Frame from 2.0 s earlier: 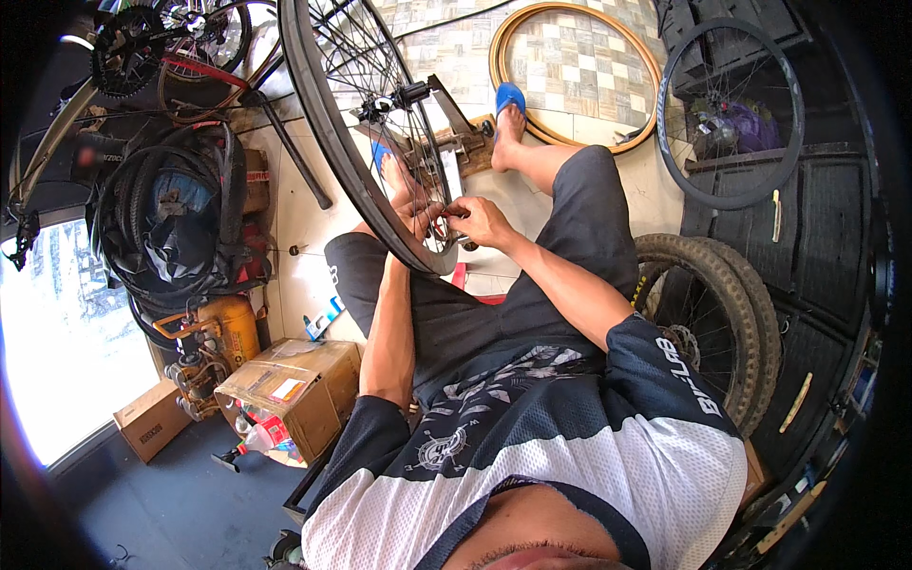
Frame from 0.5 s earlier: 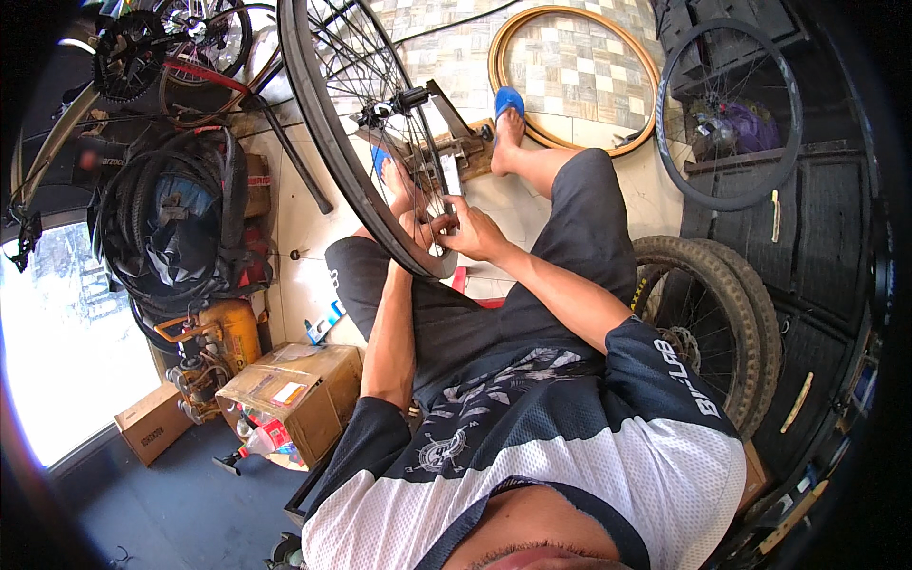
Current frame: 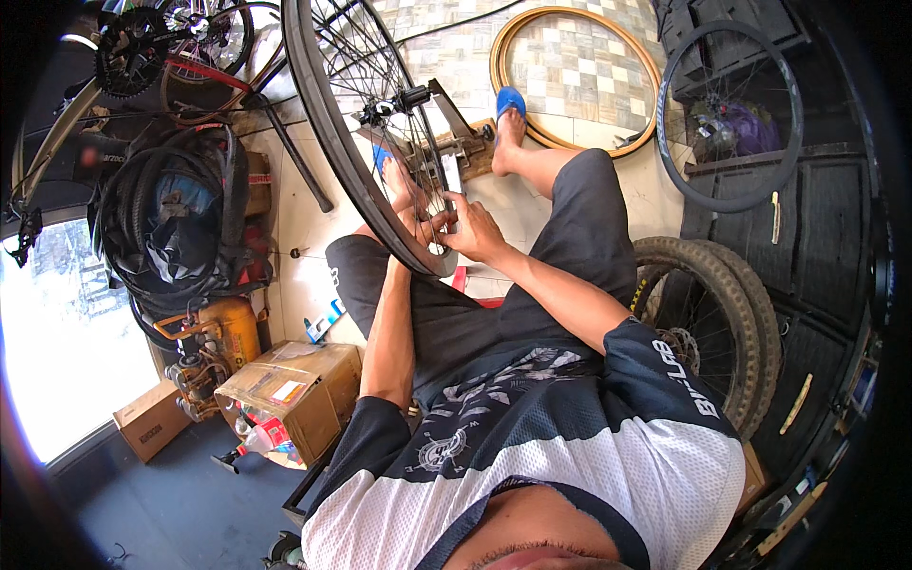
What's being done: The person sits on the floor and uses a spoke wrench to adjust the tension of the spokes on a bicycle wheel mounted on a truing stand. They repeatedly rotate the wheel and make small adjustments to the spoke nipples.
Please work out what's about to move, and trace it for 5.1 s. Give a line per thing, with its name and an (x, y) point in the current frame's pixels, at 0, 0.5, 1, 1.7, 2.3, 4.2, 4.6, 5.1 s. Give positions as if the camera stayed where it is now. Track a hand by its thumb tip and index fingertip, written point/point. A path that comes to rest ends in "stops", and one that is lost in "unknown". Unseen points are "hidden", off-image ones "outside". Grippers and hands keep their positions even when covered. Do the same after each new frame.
left hand: (445, 215)/(437, 206) (426, 203)/(425, 200) (437, 211)/(433, 206) (435, 211)/(432, 205) (435, 208)/(434, 211) (438, 214)/(433, 220) (434, 209)/(434, 205) (414, 201)/(421, 207)
right hand: (441, 231)/(448, 193) (440, 228)/(434, 216) (453, 219)/(456, 219) (439, 234)/(442, 220) (443, 232)/(444, 216) (444, 235)/(445, 225) stops

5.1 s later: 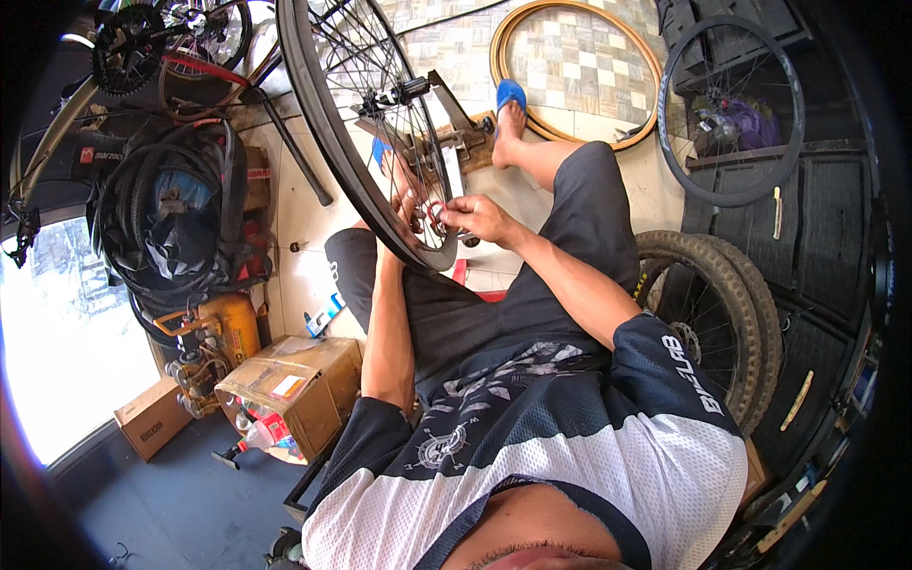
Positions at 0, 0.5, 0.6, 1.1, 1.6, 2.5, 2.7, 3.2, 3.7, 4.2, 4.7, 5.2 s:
small red spoke wrench: (437, 212) (442, 216) (443, 214) (439, 221) (444, 218) (436, 223) (444, 220) (440, 221) (444, 219) (444, 218) (442, 223) (456, 196)
left hand: (413, 193)/(420, 200) (437, 200)/(432, 200) (436, 200)/(431, 200) (437, 200)/(432, 202) (436, 198)/(434, 203) (438, 209)/(429, 213) (449, 209)/(438, 220) (444, 211)/(435, 200) (448, 211)/(440, 213) (443, 208)/(438, 204) (418, 192)/(423, 196) (438, 204)/(432, 206)
right hand: (443, 217)/(441, 221) (444, 219)/(448, 222) (441, 219)/(443, 220) (439, 227)/(445, 214) (446, 213)/(442, 202) (437, 228)/(439, 194) (439, 228)/(449, 189) (439, 228)/(446, 186) (441, 223)/(447, 180) (442, 224)/(449, 182) (440, 222)/(435, 204) (448, 201)/(447, 205)

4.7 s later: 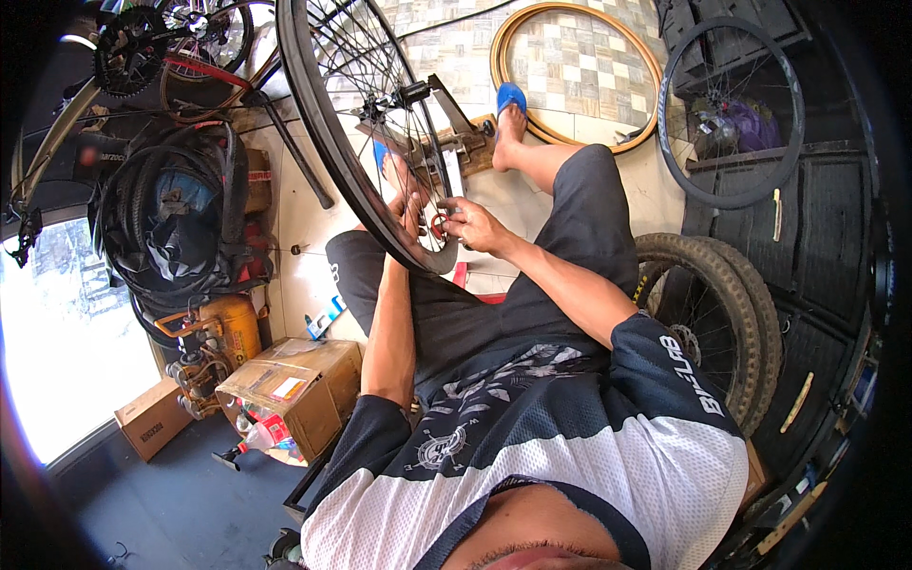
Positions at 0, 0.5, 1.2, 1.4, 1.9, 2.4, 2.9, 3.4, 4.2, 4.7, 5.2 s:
small red spoke wrench: (440, 227) (454, 200) (436, 224) stops
left hand: (416, 196)/(421, 200) (436, 207)/(431, 210) (431, 205)/(428, 206) (432, 207)/(425, 205) (429, 204)/(426, 198) (437, 210)/(432, 210) (442, 214)/(438, 209) (444, 211)/(436, 203) (441, 207)/(438, 212) (445, 210)/(434, 204) (425, 203)/(426, 217)
right hand: (439, 226)/(433, 207) (447, 205)/(445, 209) (434, 231)/(439, 217) (441, 226)/(438, 215) (431, 233)/(437, 209) (434, 235)/(439, 193) (436, 230)/(440, 192) (440, 227)/(443, 187) (437, 231)/(438, 186) (439, 230)/(438, 200) (430, 235)/(443, 223)

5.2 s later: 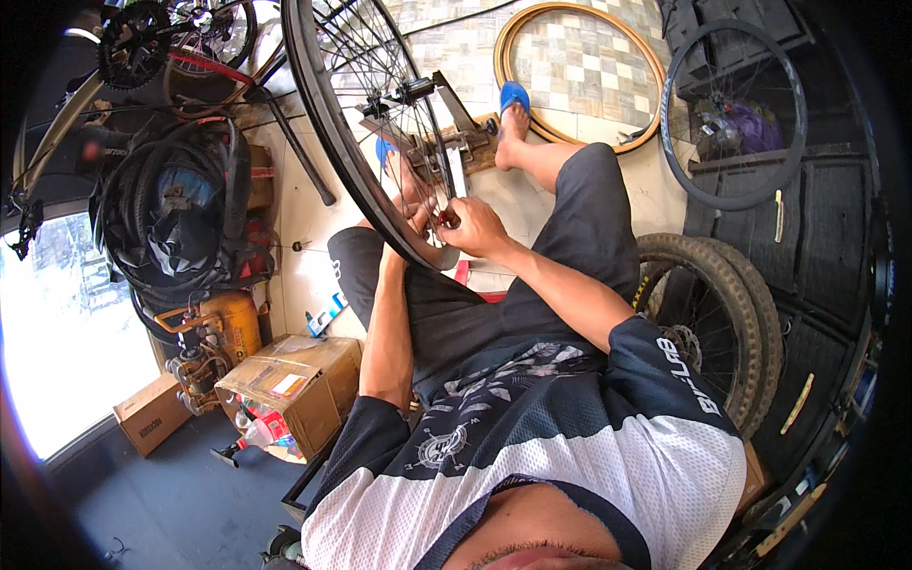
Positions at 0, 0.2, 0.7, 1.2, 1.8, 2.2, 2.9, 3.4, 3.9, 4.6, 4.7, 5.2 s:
small red spoke wrench: (443, 221) (444, 222) (458, 201) (451, 213) (450, 217) stops
left hand: (432, 198)/(433, 212) (415, 188)/(428, 198) (440, 201)/(440, 197) (445, 202)/(442, 202) (441, 201)/(438, 202) (442, 201)/(437, 202) (457, 211)/(450, 215) stops
right hand: (436, 230)/(449, 219) (443, 225)/(439, 228) (452, 205)/(450, 208) (446, 221)/(450, 220) (451, 219)/(453, 206) (452, 218)/(452, 196) (447, 224)/(450, 185) (442, 227)/(450, 183) (444, 226)/(452, 182) (446, 222)/(453, 180) (448, 221)/(453, 183) (443, 229)/(459, 215)

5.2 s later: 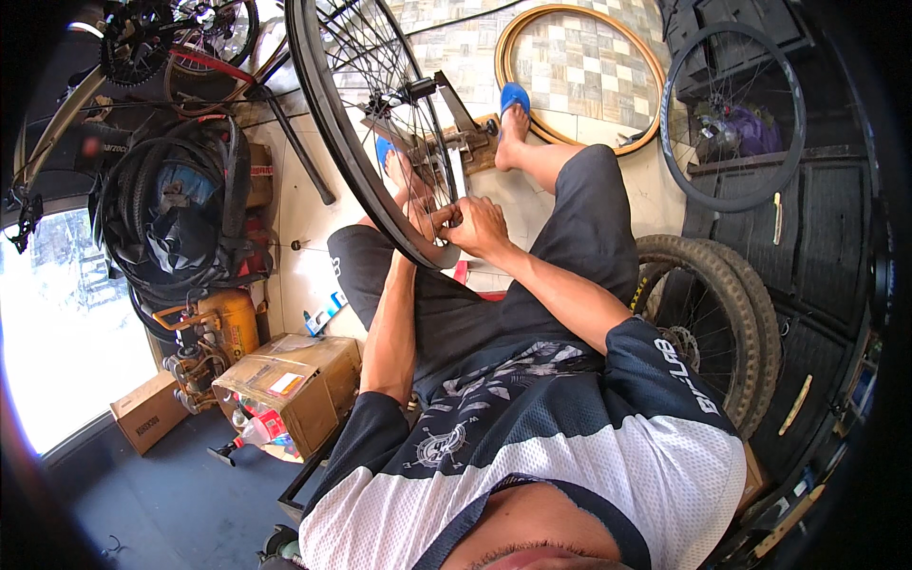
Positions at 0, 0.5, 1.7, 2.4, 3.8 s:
left hand: (452, 206)/(439, 211) (430, 204)/(431, 196) (438, 205)/(431, 207) (447, 209)/(440, 201) (447, 205)/(440, 208)
right hand: (443, 228)/(460, 214) (439, 224)/(434, 230) (443, 226)/(445, 209) (450, 220)/(447, 185) (447, 221)/(452, 176)

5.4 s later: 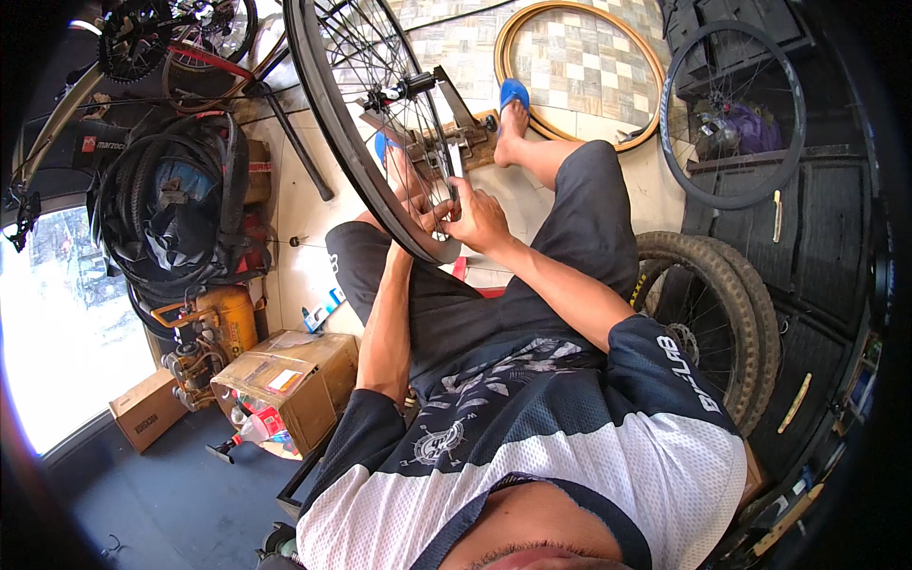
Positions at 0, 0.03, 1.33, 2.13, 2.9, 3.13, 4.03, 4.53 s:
small red spoke wrench: (446, 215) (446, 213) (459, 195) (448, 207) stops
right hand: (444, 219)/(452, 177) (442, 219)/(450, 175) (457, 197)/(463, 199) (449, 209)/(449, 192) (451, 203)/(451, 195) (443, 206)/(447, 197) (451, 214)/(460, 179) (444, 217)/(455, 179)

